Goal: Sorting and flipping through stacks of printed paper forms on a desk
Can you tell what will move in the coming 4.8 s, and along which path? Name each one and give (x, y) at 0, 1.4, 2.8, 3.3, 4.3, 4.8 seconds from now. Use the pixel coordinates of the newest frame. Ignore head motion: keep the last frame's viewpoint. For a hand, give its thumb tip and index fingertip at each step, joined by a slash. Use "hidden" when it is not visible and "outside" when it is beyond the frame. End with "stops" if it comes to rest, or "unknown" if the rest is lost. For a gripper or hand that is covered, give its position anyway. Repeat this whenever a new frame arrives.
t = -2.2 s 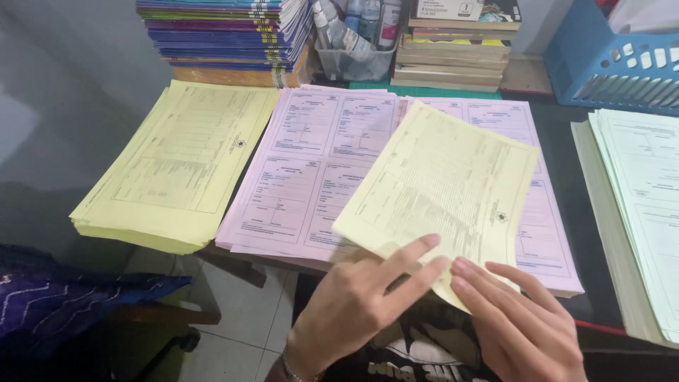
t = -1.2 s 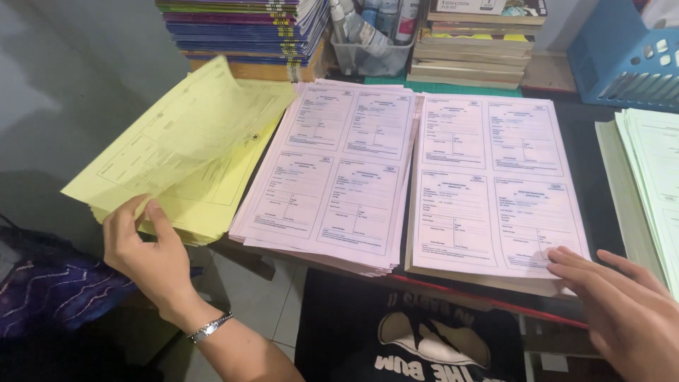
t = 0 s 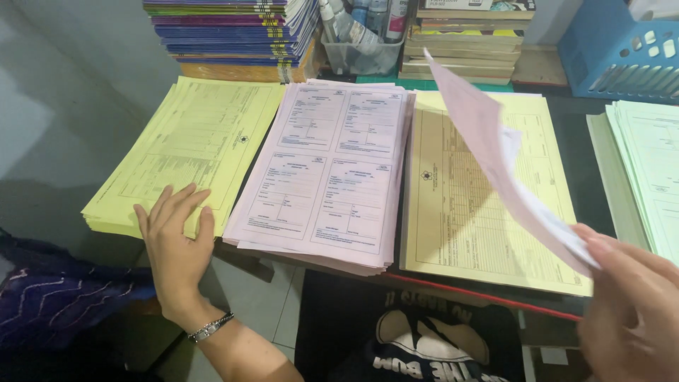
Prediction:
pink four-panel form: (504, 175) (337, 164) (336, 164) (329, 161) stops
yellow form with emblem: (477, 202) (477, 202) (477, 202) (477, 202) (497, 164) (447, 181)
left hand: (208, 211)/(210, 195) (295, 206)/(287, 190) (278, 192)/(283, 190) (276, 191)/(279, 186) (290, 198)/(284, 182) (368, 231)/(413, 222)
right hand: (606, 269)/(599, 240) (355, 260)/(352, 246) (363, 261)/(358, 246) (487, 287)/(486, 232) (616, 285)/(595, 242) (447, 305)/(432, 284)

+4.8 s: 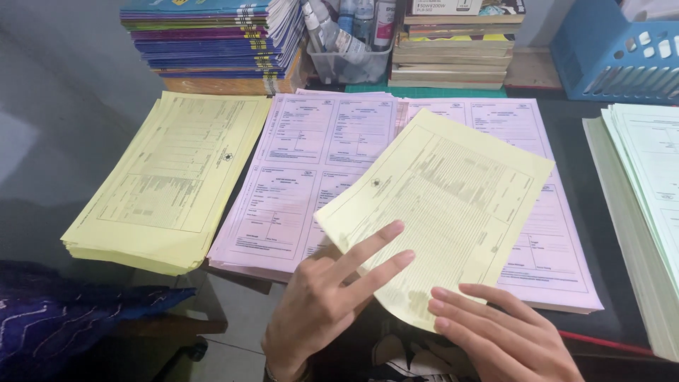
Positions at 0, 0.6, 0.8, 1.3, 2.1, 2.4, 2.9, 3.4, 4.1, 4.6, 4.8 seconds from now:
yellow form with emblem: (440, 212) (312, 172) (285, 162) (324, 173) (188, 183) (172, 177) stops
pink four-panel form: (541, 233) (541, 233) (541, 233) (541, 233) (541, 233) (541, 233) (482, 190) (479, 190) (488, 182) (428, 207) (358, 187)
left hand: (359, 259)/(406, 250) (271, 239)/(269, 219) (250, 231)/(257, 212) (259, 247)/(286, 217) (111, 251)/(119, 231) (118, 264)/(129, 224) (143, 252)/(155, 230) (162, 243)/(171, 222) (400, 282)/(398, 269) (378, 264)/(381, 248) (292, 241)/(305, 225)
right hand: (447, 341)/(430, 319) (519, 296)/(511, 256) (521, 307)/(509, 261) (523, 315)/(510, 264) (525, 313)/(512, 263) (525, 313)/(510, 264) (546, 305)/(515, 266) (552, 302)/(533, 281) (571, 307)/(546, 276) (493, 331)/(492, 275) (529, 302)/(533, 257)

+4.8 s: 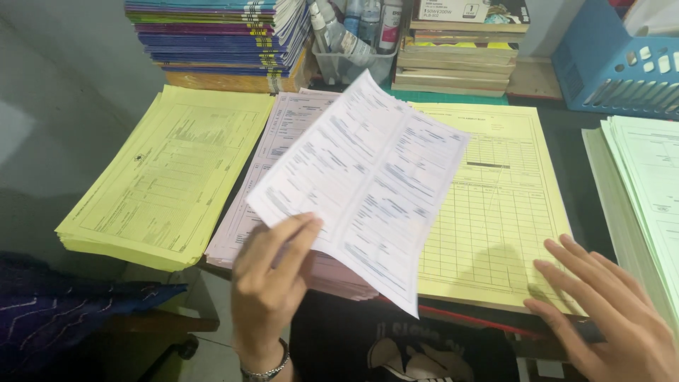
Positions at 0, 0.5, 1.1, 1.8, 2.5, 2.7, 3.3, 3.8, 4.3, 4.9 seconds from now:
pink four-panel form: (366, 186) (301, 175) (321, 180) stops
yellow form with table grid: (488, 199) (488, 199) (488, 199) (489, 189) (453, 212) (441, 214) (184, 171) (178, 163) (178, 169) (173, 169)
left hand: (295, 238)/(310, 222) (233, 233)/(250, 208) (266, 254)/(279, 232) (318, 283)/(317, 245) (384, 264)/(396, 272) (377, 265)/(389, 253) (165, 219)/(150, 214) (132, 231)/(136, 218) (128, 253)/(140, 223) (146, 244)/(153, 223)
right hand: (531, 307)/(537, 262) (541, 318)/(527, 267) (561, 306)/(533, 271) (597, 288)/(578, 263) (460, 328)/(446, 307) (470, 337)/(462, 297) (540, 315)/(534, 271) (541, 317)/(534, 274) (539, 316)/(530, 274) (540, 314)/(528, 275)

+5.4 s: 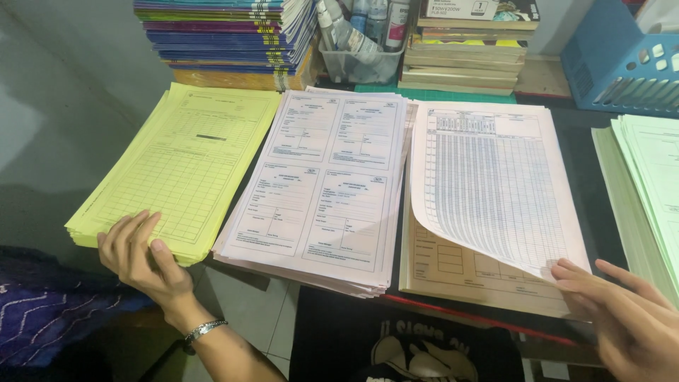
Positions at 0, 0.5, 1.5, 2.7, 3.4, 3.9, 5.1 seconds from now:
pink form with dense table: (493, 189) (496, 198) (503, 197) (402, 197) (299, 164) (319, 173) (323, 179)
left hand: (155, 240)/(161, 217) (152, 243)/(162, 215) (152, 246)/(145, 223) (351, 273)/(350, 260) (247, 218)/(254, 210) (273, 238)/(288, 230) (312, 286)/(309, 253)
right hand: (617, 308)/(562, 280) (584, 301)/(567, 289) (617, 307)/(601, 292) (563, 337)/(554, 290) (579, 283)/(566, 288) (580, 275)/(591, 328) (633, 286)/(574, 344)

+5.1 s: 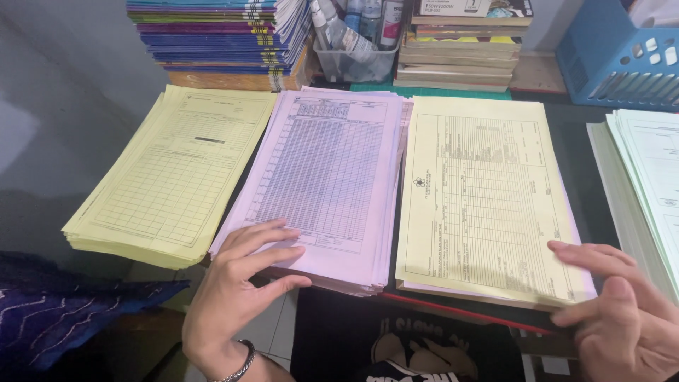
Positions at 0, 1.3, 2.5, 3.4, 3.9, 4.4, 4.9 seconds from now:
yellow form with emblem: (484, 194) (484, 194) (484, 194) (484, 194) (486, 201) (491, 211) (506, 234)
left hand: (308, 286)/(305, 253) (194, 244)/(195, 267) (197, 259)/(219, 257) (226, 268)/(264, 268) (239, 251)/(280, 237) (440, 325)/(448, 292) (454, 325)/(466, 303)
right hand: (626, 279)/(570, 338) (600, 339)/(597, 280) (598, 307)/(550, 286) (543, 318)/(531, 272) (591, 315)/(554, 298) (561, 324)/(555, 316) (521, 375)/(532, 353)

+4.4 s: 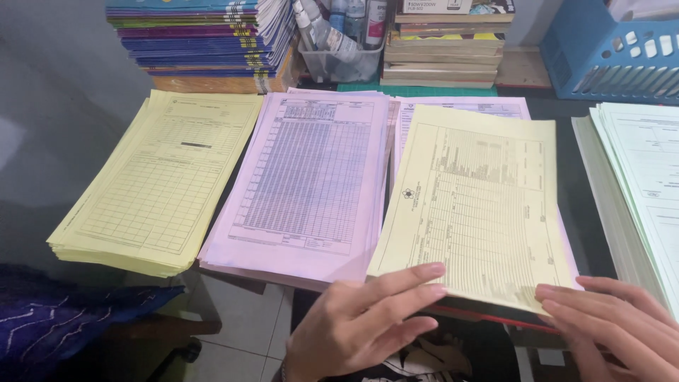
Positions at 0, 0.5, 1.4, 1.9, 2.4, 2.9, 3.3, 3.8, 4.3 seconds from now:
yellow form with emblem: (477, 207) (492, 229) (215, 168) (167, 172) (157, 176) stops
pink two-part receipt form: (467, 104) (467, 104) (467, 104) (467, 104) (467, 104) (477, 197) (474, 199) (467, 202) (462, 203)
left hand: (431, 321)/(437, 288) (445, 320)/(455, 299) (165, 227)/(167, 227) (113, 249)/(125, 230) (121, 255)/(137, 229) (120, 256)/(134, 231) (117, 260)/(129, 233) (118, 259)/(129, 234) (120, 254)/(131, 230)
right hand: (549, 314)/(542, 306) (512, 366)/(522, 344) (520, 293)/(517, 264) (509, 310)/(502, 268) (528, 304)/(502, 271) (550, 296)/(536, 282) (546, 310)/(526, 295) (537, 313)/(512, 294) (528, 329)/(506, 291)

